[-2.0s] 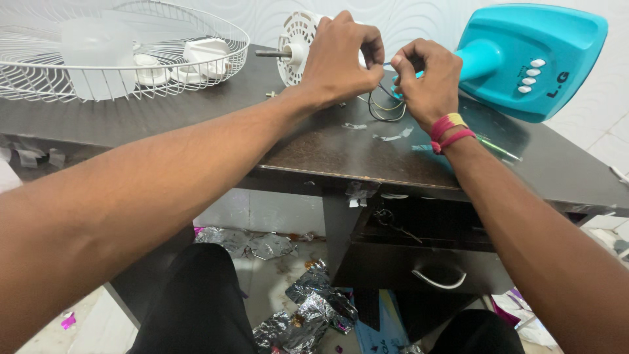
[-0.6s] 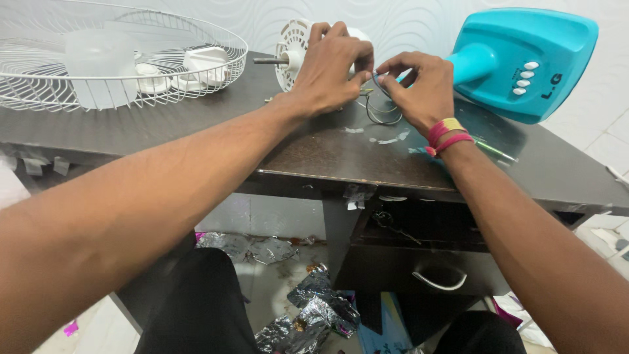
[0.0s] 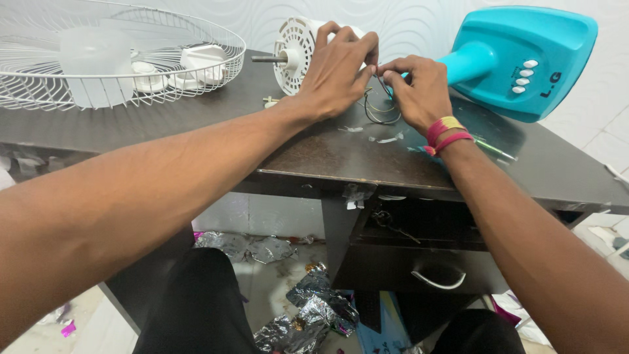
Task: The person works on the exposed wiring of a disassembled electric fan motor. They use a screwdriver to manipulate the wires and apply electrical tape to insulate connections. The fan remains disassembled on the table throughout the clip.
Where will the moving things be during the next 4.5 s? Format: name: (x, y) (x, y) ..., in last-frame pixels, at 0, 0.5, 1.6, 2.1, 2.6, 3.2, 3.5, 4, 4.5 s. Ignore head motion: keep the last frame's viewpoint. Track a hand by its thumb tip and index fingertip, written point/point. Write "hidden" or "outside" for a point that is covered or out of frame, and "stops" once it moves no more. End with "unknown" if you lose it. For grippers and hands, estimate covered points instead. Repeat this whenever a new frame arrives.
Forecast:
small strip of whitish tape: (386, 140) (386, 140) (382, 140) (386, 106) (389, 76) (393, 72) (398, 69) stops
left hand: (374, 68)/(373, 60) (378, 84)/(374, 76) (377, 65)/(371, 63) (380, 73)/(373, 70) (376, 71)/(374, 74) (376, 74)/(372, 75) (374, 80)/(376, 72) (381, 83)/(369, 71) (376, 69)/(371, 70)
right hand: (387, 74)/(382, 69) (385, 84)/(385, 80) (388, 137)/(387, 134) (430, 72)/(421, 73) (405, 76)/(395, 76) (406, 74)/(387, 73) (414, 75)/(386, 69) (417, 67)/(382, 63) (412, 67)/(384, 69)

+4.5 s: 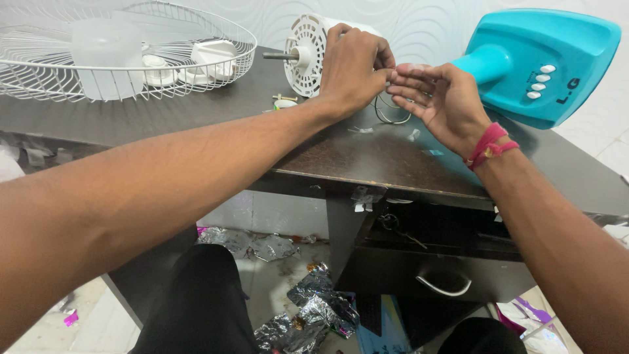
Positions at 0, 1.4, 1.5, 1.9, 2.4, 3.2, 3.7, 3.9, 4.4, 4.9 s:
small strip of whitish tape: (415, 68) (395, 70) (395, 70) hidden hidden (398, 66) (393, 57) (392, 58) (395, 68) (394, 69)
left hand: (392, 70)/(387, 72) (385, 57)/(389, 62) (386, 59)/(389, 48) (385, 60)/(385, 29) (390, 56)/(389, 36) (387, 56)/(387, 38) (388, 56)/(389, 53) stops
right hand: (429, 69)/(400, 70) (411, 66)/(400, 69) (409, 68)/(402, 71) (392, 69)/(385, 72) (396, 66)/(388, 68) (405, 72)/(400, 62) (416, 66)/(402, 53) (408, 71)/(398, 56) (404, 72)/(393, 63) (399, 72)/(390, 63)

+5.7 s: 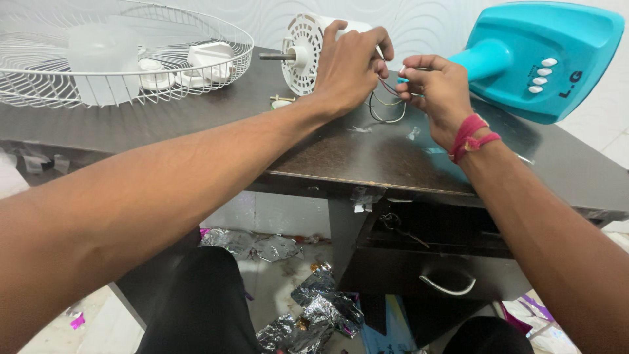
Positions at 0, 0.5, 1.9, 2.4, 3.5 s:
small strip of whitish tape: (402, 69) (392, 68) (389, 63) (383, 62) (386, 70)
right hand: (407, 72)/(406, 64) (401, 70)/(391, 69) (395, 68)/(384, 67) (412, 54)/(387, 65) (391, 64)/(390, 69)

